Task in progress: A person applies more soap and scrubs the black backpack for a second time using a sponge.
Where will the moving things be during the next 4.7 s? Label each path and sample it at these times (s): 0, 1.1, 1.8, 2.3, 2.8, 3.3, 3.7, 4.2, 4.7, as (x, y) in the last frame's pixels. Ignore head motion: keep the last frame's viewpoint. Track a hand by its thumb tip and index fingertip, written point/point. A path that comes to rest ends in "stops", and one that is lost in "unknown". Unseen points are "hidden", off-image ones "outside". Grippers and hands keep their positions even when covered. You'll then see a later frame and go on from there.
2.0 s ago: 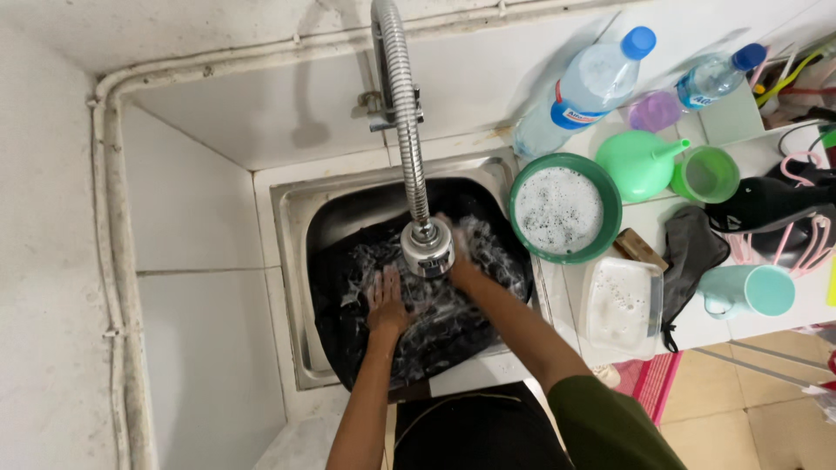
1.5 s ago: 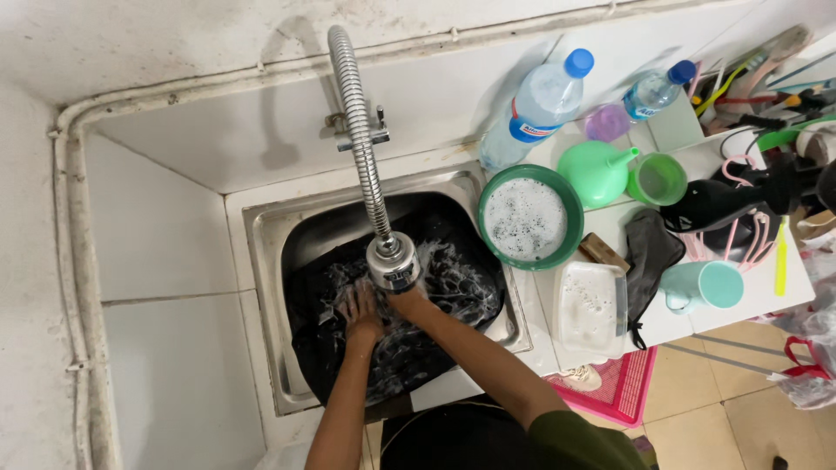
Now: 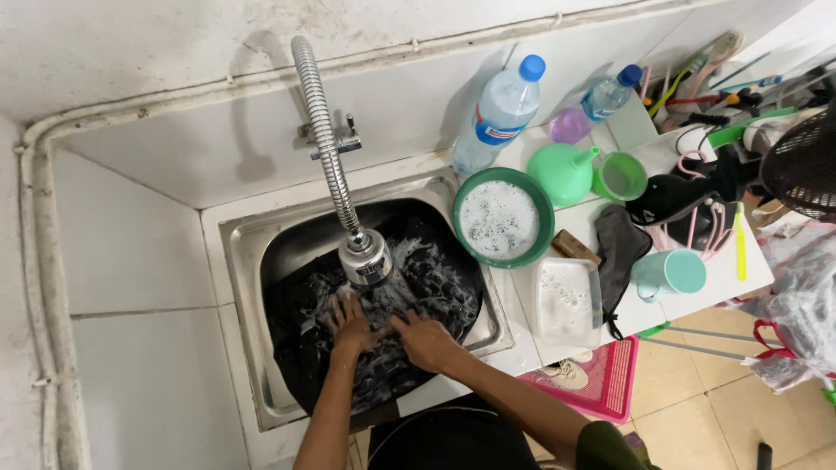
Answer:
small dark brown sponge: (402, 320) hidden (522, 284) (562, 292) (444, 280) (447, 301) (466, 287) (459, 286) (449, 301)
left hand: (403, 327)/(354, 276) (389, 341)/(351, 307) (399, 328)/(388, 296) (450, 315)/(436, 302) (429, 318)/(434, 312) (438, 342)/(424, 315) (417, 290)/(419, 287) (426, 307)/(415, 291) (429, 307)/(428, 313)
right hand: (403, 342)/(383, 317) (397, 256)/(402, 260) (514, 293)/(524, 274) (555, 304)/(570, 281) (444, 295)/(431, 276) (442, 320)/(447, 288) (451, 298)/(471, 278) (447, 299)/(469, 279) (439, 317)/(453, 293)

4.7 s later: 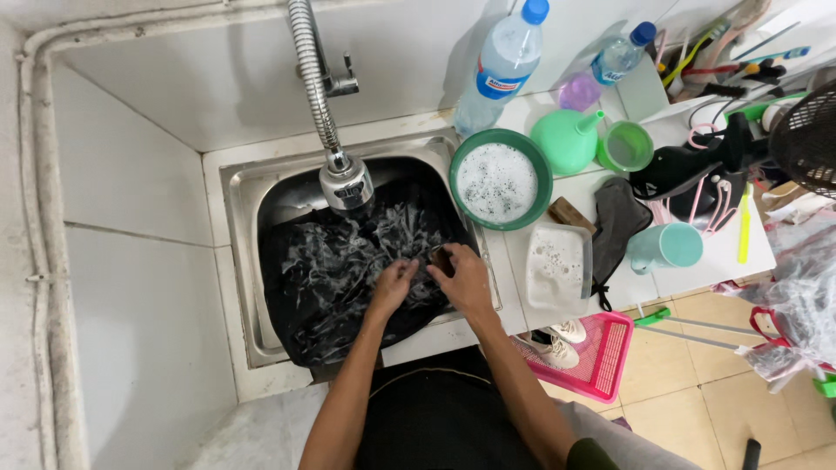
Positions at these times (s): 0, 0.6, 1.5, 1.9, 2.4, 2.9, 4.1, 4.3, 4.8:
small dark brown sponge: (441, 261) (424, 251) (424, 254) (447, 242) (437, 255) (503, 257) (416, 252) hidden hidden
left hand: (421, 267)/(421, 274) (399, 247)/(395, 251) (403, 248)/(409, 265) (414, 255)/(414, 258) (414, 271)/(404, 254) (432, 272)/(437, 266) (400, 299)/(351, 264) (411, 302)/(392, 252) (389, 267)/(345, 240)
right hand: (430, 276)/(446, 255) (411, 265)/(422, 242) (411, 263)/(421, 240) (432, 256)/(443, 234) (423, 265)/(434, 242) (493, 261)/(511, 245) (417, 258)/(409, 255) (403, 246)/(402, 215) (396, 232)/(393, 209)

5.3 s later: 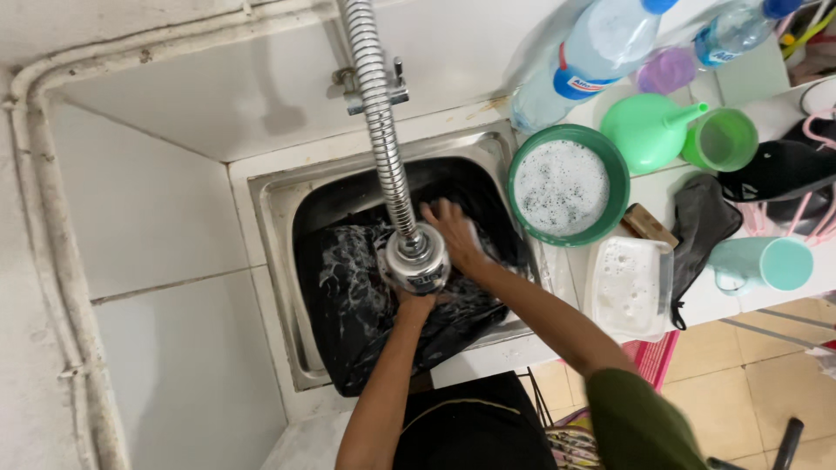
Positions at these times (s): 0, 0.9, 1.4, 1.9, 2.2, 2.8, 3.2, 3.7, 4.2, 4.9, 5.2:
black backpack: (398, 295) (404, 301) (407, 296) (398, 287) (414, 285) (406, 285) (411, 284) (413, 288) (405, 285) (403, 296) (400, 306)
small dark brown sponge: hidden (476, 275) (440, 272) (416, 265) (400, 261) (364, 250) (389, 231) (327, 269) (330, 291) (335, 325) (459, 255)
left hand: (450, 288)/(401, 256) (474, 296)/(421, 240) (465, 287)/(423, 243) (437, 282)/(426, 246) (369, 280)/(359, 267) (352, 275)/(319, 249) (342, 298)/(338, 260) (332, 286)/(316, 279) (340, 289)/(315, 286) (330, 319)/(338, 344) (312, 338)/(317, 337)
right hand: (429, 241)/(425, 211) (480, 303)/(483, 284) (455, 287)/(429, 265) (454, 275)/(437, 253) (368, 276)/(367, 240) (358, 260)/(353, 244) (367, 220)/(380, 215) (320, 274)/(314, 257) (404, 223)/(404, 221) (329, 335)/(324, 320) (458, 283)/(449, 253)

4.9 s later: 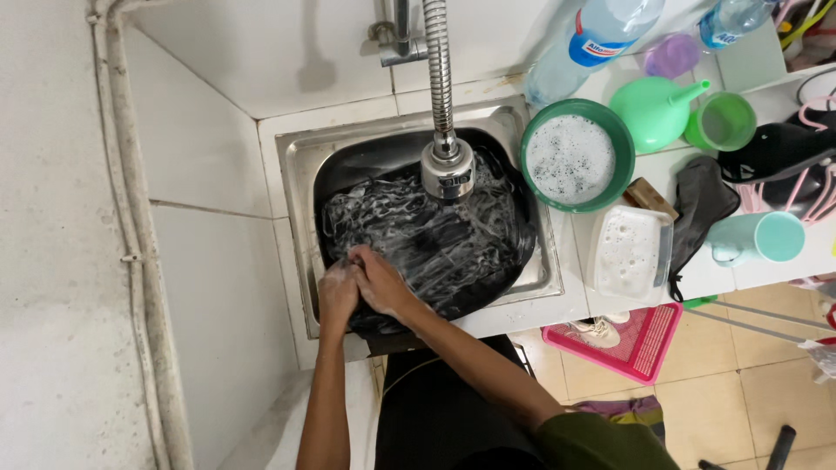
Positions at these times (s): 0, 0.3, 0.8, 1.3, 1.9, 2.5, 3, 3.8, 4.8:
small dark brown sponge: (357, 261) (475, 209) (462, 225) (436, 228) (452, 205) (486, 193) (435, 240) hidden (387, 203)
left hand: (352, 259)/(356, 285) (338, 266)/(339, 272) (331, 265)/(322, 269) (336, 298)/(356, 306) (326, 285)/(334, 278) (323, 283)/(338, 300) (429, 253)/(408, 223) (394, 275)/(357, 244) (394, 273)/(357, 239)
right hand: (351, 269)/(347, 257) (472, 236)/(465, 207) (453, 246)/(455, 227) (433, 241)/(436, 224) (452, 217)/(445, 199) (491, 202)/(485, 189) (424, 251)/(424, 234) (456, 185)/(458, 184) (395, 225)/(383, 204)

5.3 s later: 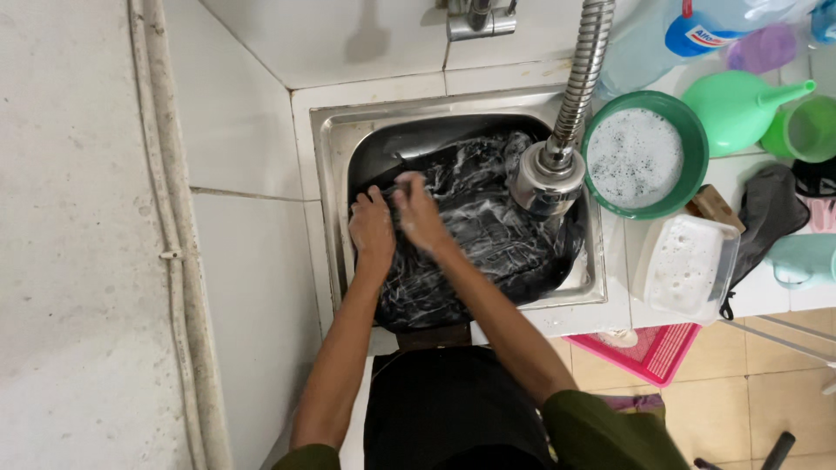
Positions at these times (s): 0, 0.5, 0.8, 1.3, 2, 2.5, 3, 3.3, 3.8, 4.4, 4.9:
small dark brown sponge: (402, 191) (437, 177) (441, 175) (363, 267) (389, 314) (423, 262) (373, 277) (367, 292) (370, 278) (367, 282) (452, 230)
left hand: (397, 217)/(364, 189) (373, 205)/(367, 230) (342, 191)/(342, 225) (338, 173)/(341, 177) (335, 183)/(341, 213) (372, 327)/(368, 340) (366, 327)/(373, 347) (357, 321)/(371, 343) (358, 312)/(365, 341) (354, 307)/(364, 329) (368, 298)/(369, 321)
right hand: (404, 191)/(404, 187) (437, 185)/(437, 178) (432, 181)/(427, 159) (355, 267)/(355, 255) (387, 327)/(382, 315) (413, 273)/(422, 254) (365, 292)/(372, 277) (360, 303)/(367, 278) (361, 284)/(364, 277) (362, 298)/(359, 277) (453, 248)/(456, 222)

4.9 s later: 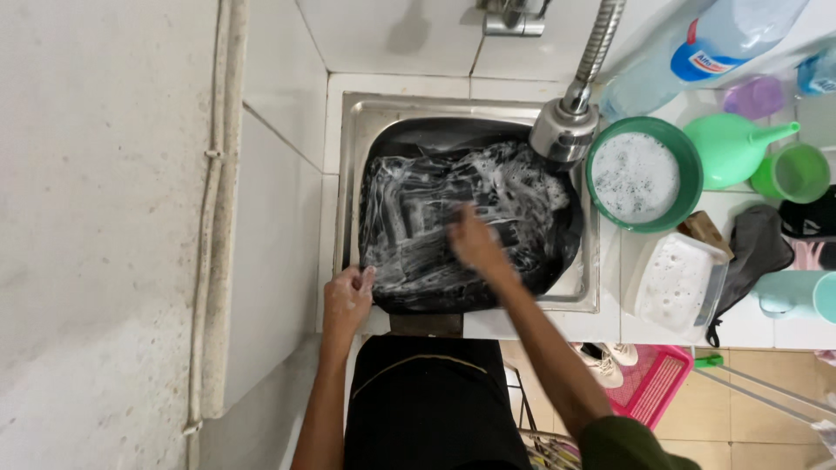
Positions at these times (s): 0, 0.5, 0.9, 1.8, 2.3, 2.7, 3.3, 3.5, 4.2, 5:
small dark brown sponge: (458, 218) (527, 186) (407, 214) (461, 182) (469, 168) (476, 156) (486, 139) (516, 154) (508, 242) (488, 264)
left hand: (370, 266)/(367, 289) (364, 246)/(369, 268) (366, 228)/(363, 245) (376, 199)/(365, 212) (367, 169)/(368, 193) (368, 156)/(369, 182) (456, 201)/(426, 164) (455, 201)/(428, 165) (523, 218)/(500, 187) (480, 263)/(452, 240)
right hand: (457, 236)/(463, 212) (513, 208)/(522, 179) (396, 230)/(396, 215) (457, 189)/(466, 169) (499, 156)/(516, 142) (412, 158)/(422, 135) (471, 137)/(473, 115) (494, 162)/(507, 147) (505, 266)/(506, 230) (484, 283)/(490, 252)

